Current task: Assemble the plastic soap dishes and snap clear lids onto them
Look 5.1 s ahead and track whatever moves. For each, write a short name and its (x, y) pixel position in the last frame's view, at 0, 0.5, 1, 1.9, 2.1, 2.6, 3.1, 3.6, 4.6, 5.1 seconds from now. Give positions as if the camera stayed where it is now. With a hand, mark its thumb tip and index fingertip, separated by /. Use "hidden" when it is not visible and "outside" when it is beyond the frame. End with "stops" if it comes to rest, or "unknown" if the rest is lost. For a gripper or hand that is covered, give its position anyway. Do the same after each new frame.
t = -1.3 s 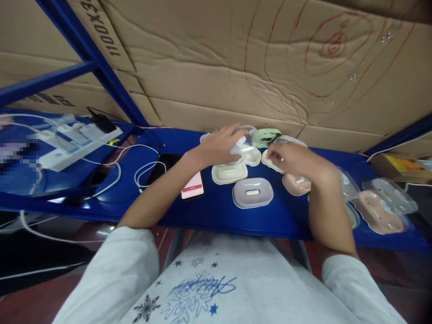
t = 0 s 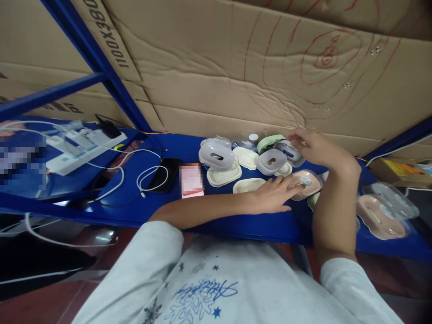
pink soap dish insert: (306, 185) (298, 184) (255, 162) (256, 149) (246, 150) (250, 139) (258, 146) (264, 163) stops
green soap dish insert: (347, 217) (347, 217) (347, 217) (347, 217) (347, 217) (347, 217) (347, 217) (327, 209) (240, 131) (252, 138)
cream soap dish base: hidden hidden hidden hidden hidden (241, 141) (233, 162) (242, 171) stops
clear plastic lid: (306, 181) (297, 181) (266, 157) (260, 152) (259, 151) (250, 176) stops
left hand: (291, 207)/(306, 186) (287, 190)/(294, 174) (245, 162)/(259, 153) (245, 141)/(258, 135) (240, 134)/(253, 133) (235, 127)/(249, 118) (218, 146)/(229, 142) (244, 158)/(251, 152) (243, 139)/(242, 111) (236, 146)/(241, 125)

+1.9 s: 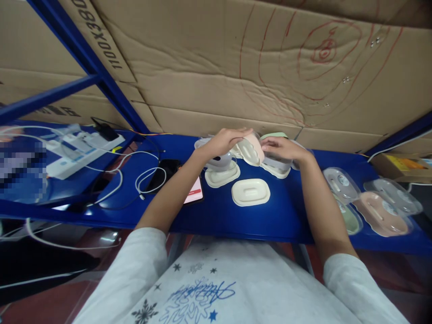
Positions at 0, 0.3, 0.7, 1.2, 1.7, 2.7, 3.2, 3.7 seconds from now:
pink soap dish insert: (252, 148) (242, 149) (245, 137) (254, 144) (262, 162) stops
green soap dish insert: (349, 218) (349, 218) (349, 218) (349, 218) (326, 206) (236, 129) (249, 137) (246, 142)
cream soap dish base: hidden hidden (238, 140) (231, 160) (240, 170) stops
clear plastic lid: (257, 151) (256, 150) (246, 175) stops
left hand: (242, 139)/(255, 132) (237, 133)/(250, 130) (231, 125)/(245, 116) (215, 145)/(226, 141) (241, 156)/(249, 150) (240, 138)/(238, 109) (233, 144)/(238, 123) (239, 147)/(241, 137)
right hand: (261, 148)/(257, 147) (264, 138)/(262, 136) (242, 142)/(239, 135) (267, 138)/(259, 126) (324, 218)/(338, 196) (245, 149)/(242, 129) (256, 140)/(249, 135) (321, 183)/(342, 169)

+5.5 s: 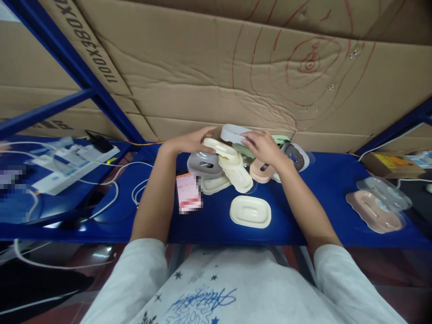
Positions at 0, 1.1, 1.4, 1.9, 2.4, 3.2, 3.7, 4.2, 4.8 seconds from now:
grey soap dish insert: (236, 135) (248, 149) stops
pink soap dish insert: (375, 212) (335, 199) (271, 156) (218, 132) (229, 134) (229, 138) (229, 138) (231, 143) (231, 143)
grey soap dish insert: (385, 193) (385, 193) (385, 193) (385, 193) (385, 193) (385, 193) (363, 195) (317, 148) (231, 125)
cream soap dish base: (220, 148) (224, 158) stops
left hand: (216, 154)/(218, 129) (223, 149)/(227, 139) (251, 166)/(257, 117) (218, 141)/(216, 114) (229, 144)/(228, 118) (222, 157)/(219, 122) (222, 150)/(225, 128) (254, 164)/(256, 111) (236, 142)/(225, 99)
right hand: (243, 141)/(238, 138) (335, 201)/(340, 187) (277, 175)/(280, 143) (246, 146)/(246, 130) (236, 151)/(233, 137) (295, 143)/(292, 133) (352, 200)/(382, 189) (313, 168)/(339, 144) (255, 121)/(260, 110)

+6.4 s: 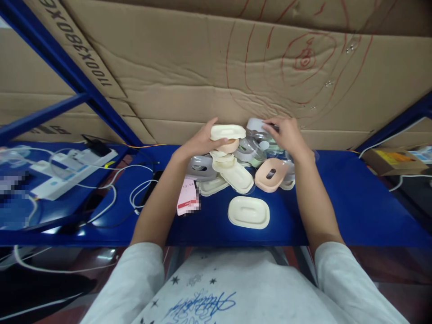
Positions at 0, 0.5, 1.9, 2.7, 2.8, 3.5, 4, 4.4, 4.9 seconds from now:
pink soap dish insert: (271, 175) (271, 175) (272, 173) (257, 201) (254, 200) (247, 207) (242, 212) stops
cream soap dish base: (248, 212) (248, 212) (254, 209) (242, 222) (240, 222) hidden hidden hidden hidden
left hand: (230, 141)/(220, 117) (221, 141)/(214, 117) (249, 228)/(248, 214) (245, 234)/(261, 204) (244, 232)/(257, 204) (242, 237)/(242, 222) (208, 178)/(208, 170) (206, 177)/(202, 174) (210, 175)/(208, 172)
right hand: (263, 126)/(260, 125) (270, 135)/(265, 130) (279, 185)/(269, 184) (254, 225)/(246, 225) (253, 224)/(245, 227) (247, 232)/(249, 227) (247, 230)/(243, 224) (248, 226)/(243, 223) (277, 179)/(274, 171)

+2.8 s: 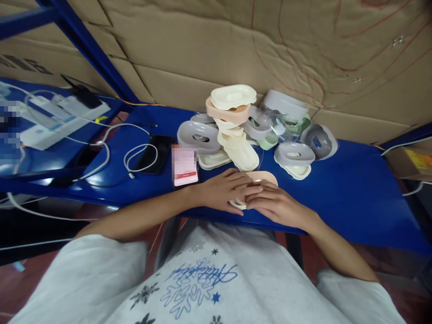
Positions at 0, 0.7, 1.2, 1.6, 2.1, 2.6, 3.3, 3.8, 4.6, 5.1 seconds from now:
pink soap dish insert: (259, 184) (248, 188) (242, 192) (242, 192) (244, 192) (244, 192) (247, 191) (249, 191) stops
grey soap dish insert: (294, 155) (294, 155) (294, 155) (294, 155) (292, 154) (278, 160) (281, 168) stops
grey soap dish insert: (198, 137) (198, 137) (198, 137) (204, 142) (207, 145) (207, 148) (199, 142) stops
clear plastic lid: (279, 123) (279, 123) (279, 123) (279, 123) (279, 123) (279, 123) (283, 131) (283, 131) (285, 136) (270, 174)
left hand: (242, 213)/(262, 188) (240, 217)/(241, 204) (210, 152)/(211, 143) (208, 150)/(204, 146) (212, 149)/(211, 145) (213, 152)/(213, 147) (239, 215)/(250, 193) (240, 209)/(250, 195) (241, 209)/(256, 193) (240, 209)/(247, 193)
right hand: (253, 208)/(245, 210) (245, 213)/(248, 209) (245, 211)/(242, 205) (247, 209)/(242, 204) (286, 165)/(284, 155) (279, 163)/(278, 150) (280, 152)/(287, 138) (281, 151)/(287, 132) (282, 149)/(285, 129) (277, 191)/(267, 173)

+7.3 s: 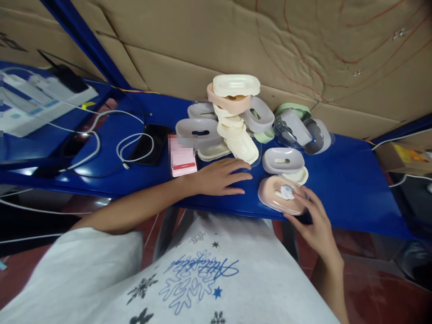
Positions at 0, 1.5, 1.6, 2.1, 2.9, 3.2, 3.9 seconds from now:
pink soap dish insert: (282, 195) (344, 166) stops
grey soap dish insert: (283, 161) (283, 161) (283, 161) (283, 161) (267, 149) (265, 147) (252, 161)
cream soap dish base: (242, 145) (244, 154) (244, 155) (236, 155) (238, 156) (241, 156) (248, 175)
clear plastic lid: (255, 157) (242, 178) (250, 182) (249, 189) stops
clear plastic lid: (285, 193) (349, 162) stops
left hand: (244, 192)/(251, 179) (233, 164)/(238, 160) (234, 167)/(238, 161) (239, 170)/(239, 165) (238, 174)/(241, 160) (235, 169)/(244, 169) (240, 175)/(245, 170)
right hand: (287, 212)/(293, 193) (250, 192)/(243, 199) (247, 199)/(237, 205) (265, 185)/(257, 177) (268, 166)/(264, 156) (267, 164)/(264, 156) (262, 179)/(254, 169)

